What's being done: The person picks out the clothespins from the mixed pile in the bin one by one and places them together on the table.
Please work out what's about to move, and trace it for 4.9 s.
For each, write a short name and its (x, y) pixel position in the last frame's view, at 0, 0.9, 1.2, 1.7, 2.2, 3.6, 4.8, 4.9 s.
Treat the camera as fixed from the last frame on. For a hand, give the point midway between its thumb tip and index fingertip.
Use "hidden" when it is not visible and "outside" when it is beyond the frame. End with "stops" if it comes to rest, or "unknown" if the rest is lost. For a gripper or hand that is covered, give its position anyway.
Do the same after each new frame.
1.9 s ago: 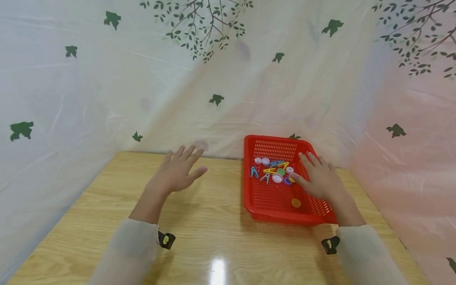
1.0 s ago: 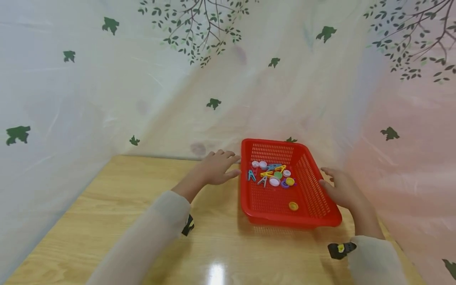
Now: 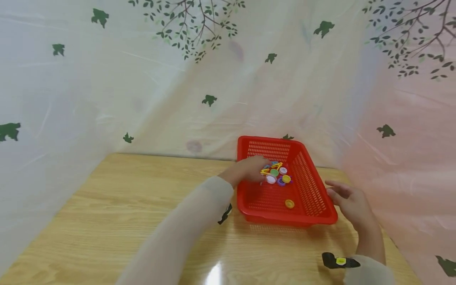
gray clothespin: hidden hidden hidden (266, 189) (268, 189) (266, 168) (224, 163) (219, 164)
left hand: (270, 174) (267, 180) (265, 185) (268, 193) (268, 192) (267, 171) (223, 165) (219, 166)

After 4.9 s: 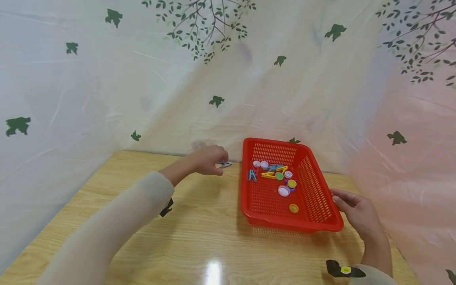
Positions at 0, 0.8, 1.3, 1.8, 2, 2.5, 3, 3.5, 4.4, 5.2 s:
gray clothespin: (225, 165) (184, 168) (156, 166) (143, 166) (142, 166) (146, 167) stops
left hand: (224, 166) (184, 170) (157, 168) (144, 170) (144, 171) (147, 167) (176, 149) (206, 140) (245, 146) (268, 162)

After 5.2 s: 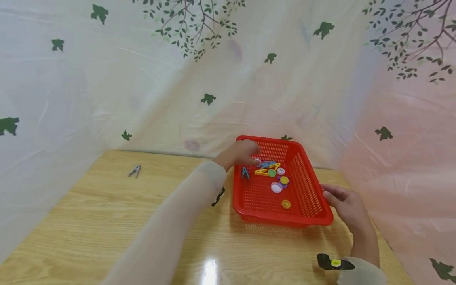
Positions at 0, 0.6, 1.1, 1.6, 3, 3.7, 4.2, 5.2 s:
turquoise clothespin: (245, 173) (245, 173) hidden hidden hidden hidden (258, 190) (264, 186)
left hand: (261, 160) (270, 172) (272, 175) (266, 183) (265, 192) (266, 191) (264, 187) (267, 193)

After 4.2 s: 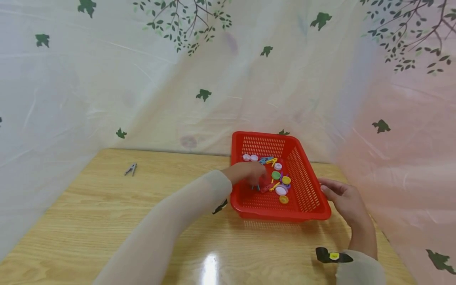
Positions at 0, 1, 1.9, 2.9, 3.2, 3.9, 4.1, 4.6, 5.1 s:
turquoise clothespin: (256, 187) (262, 182) (265, 179) (261, 169) (253, 167) (225, 163) (218, 163) (200, 160) (185, 161)
left hand: (261, 183) (265, 189) (265, 184) (261, 173) (252, 170) (225, 166) (218, 165) (201, 163) (187, 163)

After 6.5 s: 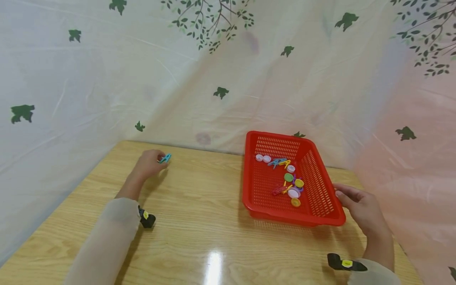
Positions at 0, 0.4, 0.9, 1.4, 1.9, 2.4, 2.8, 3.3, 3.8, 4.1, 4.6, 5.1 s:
left hand: (167, 160) (163, 163) (163, 165) (162, 164) (165, 159) (187, 149) (211, 142) (233, 142) (250, 150) (259, 158) (272, 172) (281, 186)

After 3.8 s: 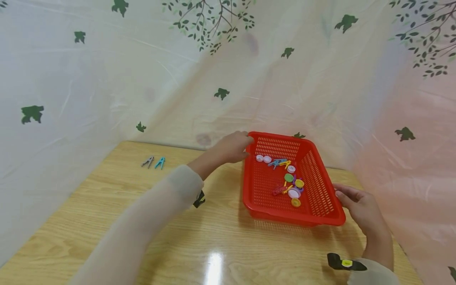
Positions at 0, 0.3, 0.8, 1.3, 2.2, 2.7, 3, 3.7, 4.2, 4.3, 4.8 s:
left hand: (251, 150) (260, 158) (272, 173) (282, 186) (286, 193) (282, 196) (280, 197) (283, 201) (282, 205) (282, 205) (285, 200)

